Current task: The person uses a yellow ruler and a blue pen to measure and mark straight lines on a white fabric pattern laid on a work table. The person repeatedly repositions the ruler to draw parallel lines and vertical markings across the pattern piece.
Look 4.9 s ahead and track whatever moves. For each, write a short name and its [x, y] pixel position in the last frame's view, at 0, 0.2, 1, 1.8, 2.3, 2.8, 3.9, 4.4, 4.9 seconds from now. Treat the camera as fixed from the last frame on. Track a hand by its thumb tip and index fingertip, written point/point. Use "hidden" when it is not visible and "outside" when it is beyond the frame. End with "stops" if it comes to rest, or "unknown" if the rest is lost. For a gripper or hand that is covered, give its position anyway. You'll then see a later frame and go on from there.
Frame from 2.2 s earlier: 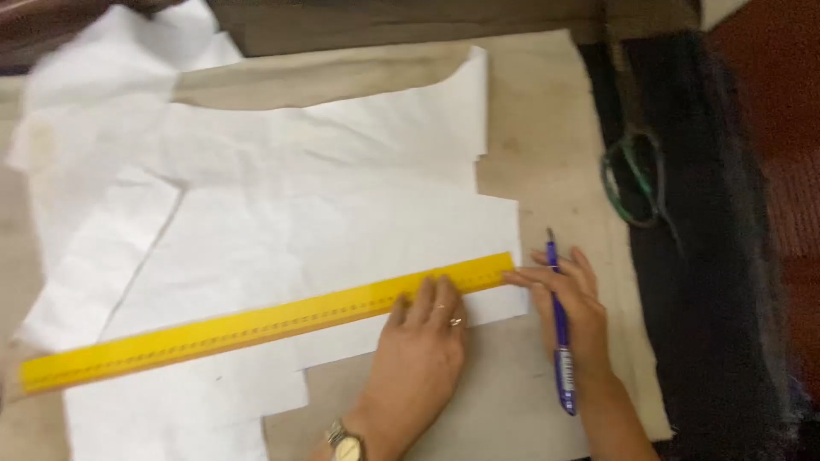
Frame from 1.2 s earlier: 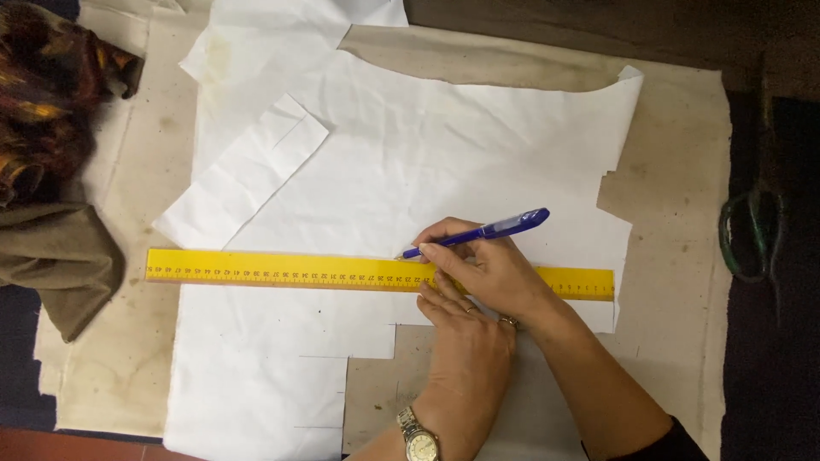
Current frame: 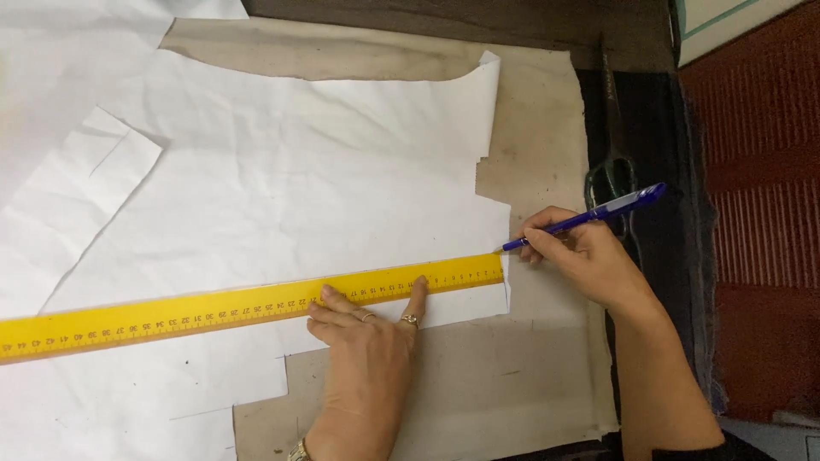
yellow ruler: [263, 305] [265, 305] [259, 309] [244, 308] [247, 306] [227, 288] [260, 270] [255, 273] [254, 274]
blue pen: [580, 219] [588, 220] [379, 368] [369, 359] [384, 353] [564, 318] [594, 316] [591, 303] [586, 303]
left hand: [378, 324]/[418, 278] [379, 324]/[418, 279] [233, 324]/[238, 310] [231, 318]/[232, 307] [240, 320]/[232, 300] [206, 290]/[196, 288] [245, 268]/[247, 254] [248, 264]/[241, 259] [251, 264]/[238, 261]
right hand: [529, 236]/[518, 241] [535, 234]/[525, 240] [319, 352]/[313, 344] [309, 343]/[307, 335] [324, 341]/[315, 336] [543, 294]/[541, 278] [586, 279]/[566, 261] [588, 275]/[564, 259] [580, 273]/[560, 259]

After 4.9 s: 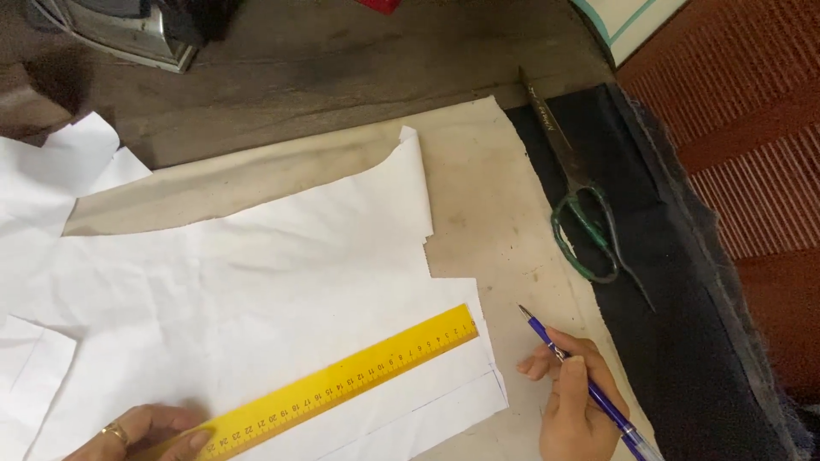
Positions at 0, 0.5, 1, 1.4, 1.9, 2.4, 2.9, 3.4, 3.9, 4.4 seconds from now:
yellow ruler: [218, 439] [211, 439] [224, 432] [207, 448] [213, 444] [218, 442] [216, 442] outside outside outside
blue pen: [589, 387] [584, 381] [586, 379] outside outside outside outside outside outside outside
left hand: [209, 431]/[199, 427] [208, 428]/[207, 424] [213, 425]/[206, 421] [209, 433]/[191, 440] [211, 428]/[198, 432] [215, 426]/[201, 427] [217, 425]/[202, 427] [206, 454]/[200, 453] outside outside
right hand: [571, 351]/[546, 335] [572, 354]/[547, 334] [575, 355]/[555, 336] outside outside outside outside outside/[403, 438] outside outside/[251, 449]

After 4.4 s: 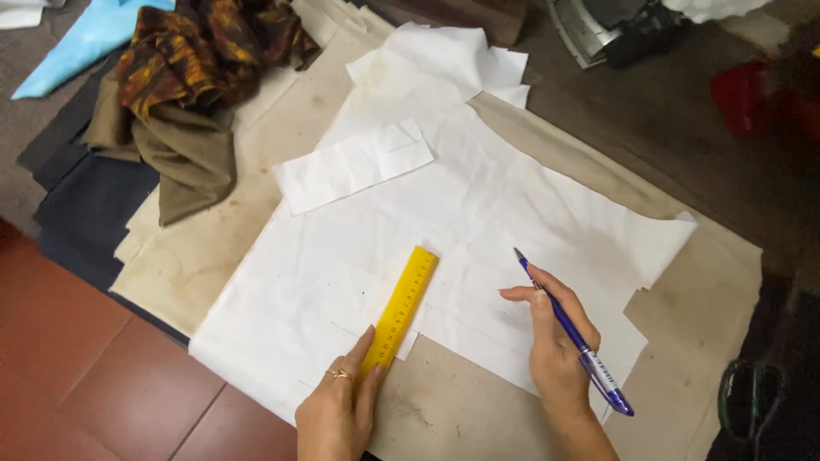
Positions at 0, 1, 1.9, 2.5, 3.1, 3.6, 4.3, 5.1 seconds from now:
yellow ruler: [348, 403] [361, 413] [361, 411] [360, 409] [358, 410] [356, 404] [497, 398] [628, 445]
blue pen: [573, 332] [573, 333] [568, 336] [567, 337] [569, 339] [580, 346] outside outside
left hand: [378, 370]/[367, 327] [387, 379]/[375, 336] [387, 379]/[377, 338] [383, 377]/[374, 337] [382, 380]/[374, 340] [382, 374]/[371, 333] [457, 369]/[447, 318] [487, 406]/[500, 376]
right hand: [540, 291]/[528, 272] [534, 301]/[516, 290] [530, 306]/[511, 297] [531, 307]/[511, 301] [533, 309]/[514, 301] [544, 311]/[528, 297] outside/[569, 426] outside/[646, 443]

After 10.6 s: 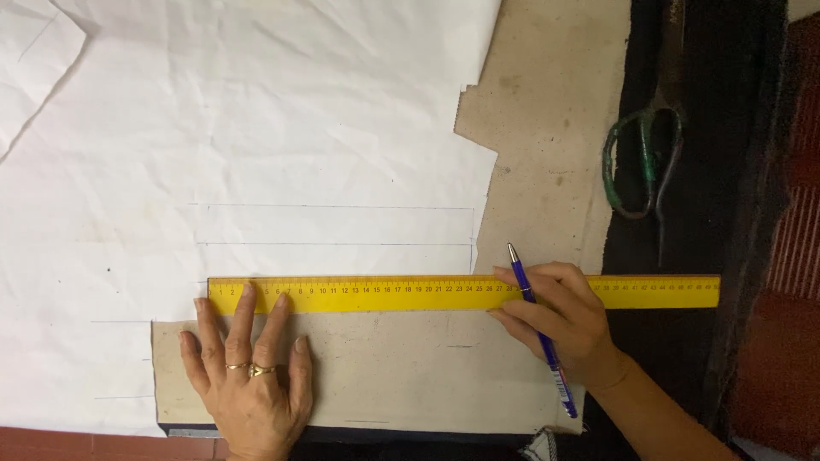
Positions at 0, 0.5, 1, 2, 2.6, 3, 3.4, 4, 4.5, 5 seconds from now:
yellow ruler: [474, 292] [473, 293] [474, 293] [469, 311] [479, 224] [488, 219] stops
blue pen: [541, 330] [541, 329] [539, 330] [532, 335] [552, 260] [546, 265] stops
left hand: [297, 337]/[281, 300] [297, 335]/[280, 300] [298, 336]/[279, 299] [290, 349]/[269, 309] [295, 268]/[288, 224] [294, 257]/[292, 218] stops
right hand: [489, 312]/[503, 303] [491, 307]/[505, 305] [488, 311]/[501, 304] [495, 317]/[493, 312] [503, 248]/[507, 236] [494, 252]/[503, 233] [495, 249]/[502, 237] [492, 242]/[504, 237] [493, 239]/[508, 230] [492, 243]/[507, 228]

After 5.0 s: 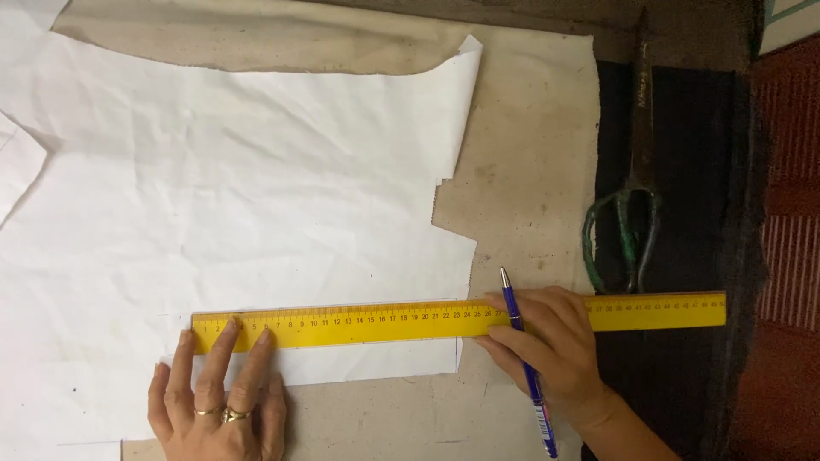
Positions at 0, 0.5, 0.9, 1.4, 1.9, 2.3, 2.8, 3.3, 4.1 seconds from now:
yellow ruler: [471, 319] [471, 318] [468, 319] [467, 317] [466, 318] [466, 318] [466, 317] [466, 318] [437, 326]
blue pen: [527, 362] [525, 362] [525, 364] [523, 363] [522, 363] [524, 365] [524, 365] [523, 363] [530, 401]
left hand: [264, 370]/[261, 335] [265, 370]/[261, 335] [264, 371]/[253, 337] [265, 372]/[251, 337] [265, 371]/[251, 337] [267, 371]/[252, 339] [267, 369]/[251, 338] [265, 370]/[252, 339] [292, 409]/[284, 377]
right hand: [474, 340]/[488, 330] [475, 338]/[486, 333] [477, 340]/[483, 339] [470, 339]/[481, 341] [475, 336]/[485, 338] [478, 335]/[487, 339] [472, 342]/[482, 343] [474, 335]/[486, 336] [494, 379]/[495, 355]

